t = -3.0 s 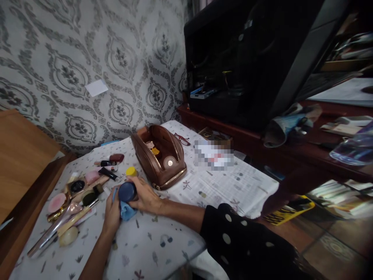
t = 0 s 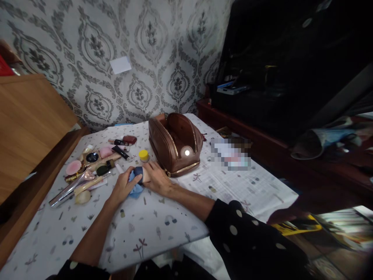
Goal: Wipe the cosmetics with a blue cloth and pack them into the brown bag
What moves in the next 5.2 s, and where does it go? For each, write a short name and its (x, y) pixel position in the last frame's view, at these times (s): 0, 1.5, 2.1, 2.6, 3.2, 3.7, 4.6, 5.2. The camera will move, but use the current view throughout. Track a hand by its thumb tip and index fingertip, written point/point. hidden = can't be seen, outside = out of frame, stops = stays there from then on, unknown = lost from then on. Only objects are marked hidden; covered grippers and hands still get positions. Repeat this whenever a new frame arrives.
left hand: (140, 174)/(139, 173) (140, 176)/(139, 165) (140, 175)/(139, 167) (140, 176)/(139, 165) (140, 177)/(139, 166) (141, 177)/(139, 167) (140, 172)/(137, 164) (138, 170)/(139, 169)
right hand: (143, 181)/(141, 170) (138, 185)/(140, 168) (137, 185)/(139, 168) (136, 185)/(138, 169) (137, 185)/(139, 172) (138, 185)/(139, 171) (137, 183)/(139, 160) (137, 184)/(140, 169)

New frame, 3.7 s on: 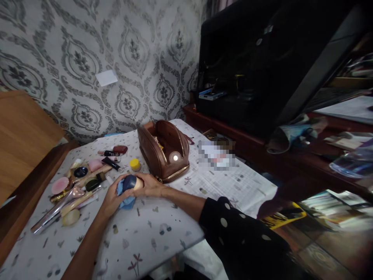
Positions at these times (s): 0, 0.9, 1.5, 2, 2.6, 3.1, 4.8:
blue cloth: (127, 200) (128, 199) (127, 202) (127, 201) (126, 201) (126, 184) (155, 172)
powder jar with dark blue lid: (133, 183) (133, 180) (133, 183) (134, 184) (133, 184) (136, 171) (151, 132)
left hand: (132, 187)/(130, 177) (131, 182)/(128, 174) (128, 181)/(130, 179) (128, 182)/(130, 180) (128, 183)/(129, 179) (121, 162)/(127, 158) (148, 161)/(159, 148)
right hand: (130, 196)/(130, 181) (129, 194)/(130, 170) (128, 195)/(131, 179) (128, 196)/(132, 181) (127, 196)/(129, 180) (130, 186)/(132, 160) (146, 131)/(148, 127)

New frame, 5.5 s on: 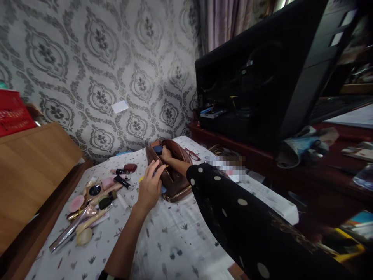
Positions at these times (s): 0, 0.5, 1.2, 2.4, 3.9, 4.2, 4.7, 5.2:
blue cloth: (163, 189) (162, 192) (137, 209) (139, 210) (130, 181) (129, 179) (131, 181) (131, 198)
dark red bottle with white cap: (130, 167) (130, 167) (130, 167) (130, 167) (132, 168) (133, 169) (133, 170) (135, 192)
left hand: (156, 178)/(166, 165) (155, 179)/(160, 165) (133, 195)/(136, 190) (136, 198)/(140, 198) (133, 164)/(127, 165) (135, 166)/(125, 162) (132, 167)/(129, 163) (132, 185)/(131, 182)

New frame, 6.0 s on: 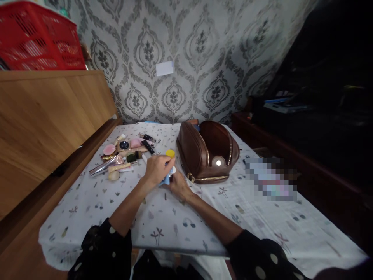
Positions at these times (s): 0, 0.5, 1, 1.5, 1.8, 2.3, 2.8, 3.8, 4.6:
blue cloth: (167, 179) (158, 181) (159, 180) (166, 172) (162, 175) (161, 177) (167, 177) (170, 178) (166, 174)
dark red bottle with white cap: (172, 173) (168, 171) (171, 169) (172, 169) (170, 170) (172, 171) (177, 171) (181, 170) (180, 167)
left hand: (174, 157)/(168, 168) (162, 160)/(162, 164) (164, 159)/(161, 160) (166, 157)/(166, 161) (165, 159)/(164, 165) (165, 158)/(163, 165) (166, 159)/(169, 164) (168, 160)/(170, 161) (165, 158)/(167, 159)
right hand: (161, 181)/(162, 168) (163, 177)/(164, 161) (169, 169)/(168, 158) (169, 170)/(167, 158) (170, 169)/(168, 159) (169, 170)/(167, 162) (170, 169)/(170, 163) (170, 169)/(174, 165) (174, 166)/(175, 163)

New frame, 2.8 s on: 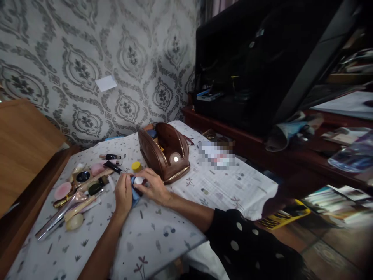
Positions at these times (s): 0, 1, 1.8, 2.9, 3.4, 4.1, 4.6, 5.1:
dark red bottle with white cap: (138, 185) (141, 182) (140, 180) (142, 180) (140, 179) (143, 179) (139, 181) (139, 183)
left hand: (128, 176)/(134, 179) (129, 177)/(133, 176) (127, 175)/(130, 175) (133, 178)/(137, 175) (132, 176)/(137, 178) (133, 178)/(137, 175) (128, 182)/(132, 182) (133, 183)/(135, 179)
right hand: (134, 185)/(133, 179) (134, 185)/(138, 178) (138, 180)/(138, 176) (138, 180)/(139, 176) (140, 178)/(134, 173) (140, 177)/(138, 173) (137, 179)/(138, 177) (136, 181)/(133, 177)

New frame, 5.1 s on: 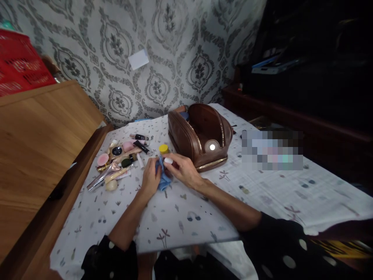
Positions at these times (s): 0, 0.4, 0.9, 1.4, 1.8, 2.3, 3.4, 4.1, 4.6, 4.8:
blue cloth: (164, 179) (162, 180) (165, 178) (157, 176) (156, 176) (154, 177) (181, 138) (176, 130) (177, 133) (177, 133)
dark red bottle with white cap: (167, 166) (168, 164) (167, 165) (158, 161) (159, 164) (160, 178) (197, 105) (197, 111) (195, 114) (194, 115)
left hand: (160, 165)/(162, 161) (159, 165)/(162, 160) (168, 170)/(167, 160) (150, 157)/(152, 168) (148, 158)/(153, 158) (150, 158)/(155, 163) (181, 110)/(182, 118) (185, 118)/(185, 120) (186, 121)/(184, 122) (186, 121)/(184, 122)
right hand: (165, 163)/(161, 159) (166, 162)/(167, 160) (166, 162)/(166, 160) (160, 171)/(158, 163) (159, 172)/(163, 170) (156, 181)/(158, 178) (197, 92)/(198, 92) (199, 108)/(197, 104) (196, 112)/(192, 108) (195, 113)/(192, 109)

